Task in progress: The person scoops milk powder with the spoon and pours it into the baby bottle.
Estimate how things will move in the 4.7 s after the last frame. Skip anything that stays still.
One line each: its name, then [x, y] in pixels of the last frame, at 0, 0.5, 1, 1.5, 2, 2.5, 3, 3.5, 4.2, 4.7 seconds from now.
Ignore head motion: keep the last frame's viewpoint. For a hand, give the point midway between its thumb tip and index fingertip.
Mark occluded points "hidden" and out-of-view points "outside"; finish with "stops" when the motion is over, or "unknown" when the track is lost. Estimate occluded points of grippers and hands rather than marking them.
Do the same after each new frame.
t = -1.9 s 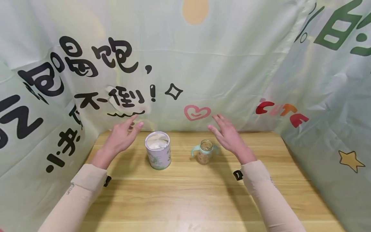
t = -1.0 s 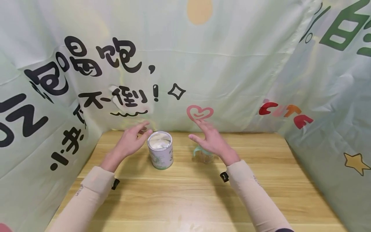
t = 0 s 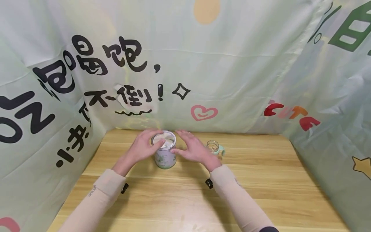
left hand: [167, 137] [174, 142] [176, 144] [171, 138] [163, 133] [164, 132] [165, 131] [167, 135] [165, 135] [157, 129]

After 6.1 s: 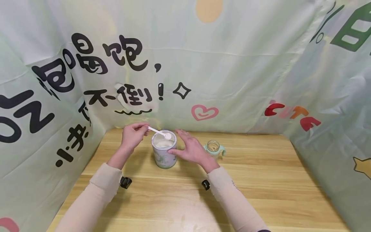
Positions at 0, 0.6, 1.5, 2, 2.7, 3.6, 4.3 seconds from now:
white plastic measuring spoon: [160, 132] [164, 128] [179, 128] [186, 130] [192, 131] [201, 133] [206, 136]
left hand: [150, 125] [155, 121] [170, 121] [178, 122] [185, 123] [195, 125] [199, 129]
right hand: [175, 141] [184, 138] [200, 137] [208, 138] [215, 141] [219, 146] [220, 148]

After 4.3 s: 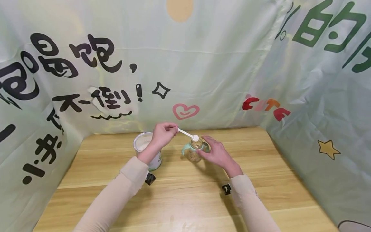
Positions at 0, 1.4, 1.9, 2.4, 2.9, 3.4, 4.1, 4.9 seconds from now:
left hand: [181, 128] [183, 131] [183, 130] [184, 130] [185, 131] [185, 133] [184, 135] [183, 135]

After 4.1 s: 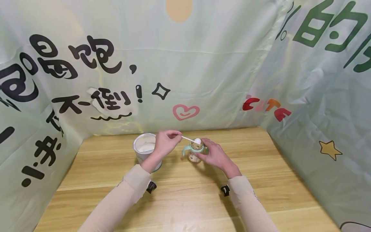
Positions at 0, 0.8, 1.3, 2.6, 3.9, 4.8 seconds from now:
white plastic measuring spoon: [191, 139] [190, 139] [190, 138] [181, 129] [148, 130] [136, 136]
left hand: [184, 136] [183, 136] [183, 135] [172, 125] [137, 127] [125, 132]
right hand: [200, 147] [201, 146] [201, 147] [198, 143] [176, 141] [159, 144]

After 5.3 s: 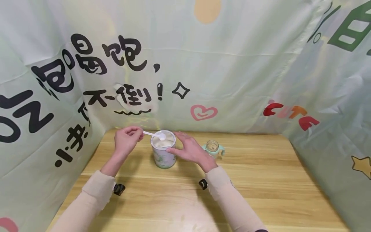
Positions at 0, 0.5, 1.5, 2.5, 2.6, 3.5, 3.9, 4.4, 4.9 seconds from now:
white plastic measuring spoon: [154, 135] [159, 136] [161, 140] [164, 140] [163, 140] [162, 140] [158, 139] [156, 137] [156, 136]
left hand: [144, 130] [151, 134] [158, 139] [161, 142] [161, 142] [159, 138] [153, 132] [148, 131] [147, 131]

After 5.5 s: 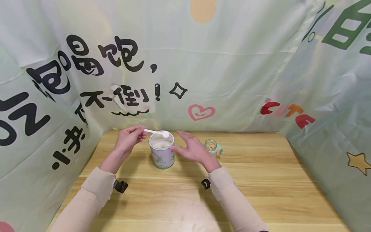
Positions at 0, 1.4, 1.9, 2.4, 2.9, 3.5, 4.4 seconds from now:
white plastic measuring spoon: [157, 132] [176, 130] [183, 130] [189, 131] [194, 132] [202, 135] [204, 137]
left hand: [147, 128] [168, 125] [175, 125] [182, 125] [187, 126] [196, 129] [199, 131]
right hand: [177, 139] [199, 137] [206, 137] [212, 141] [214, 143] [214, 146] [214, 147]

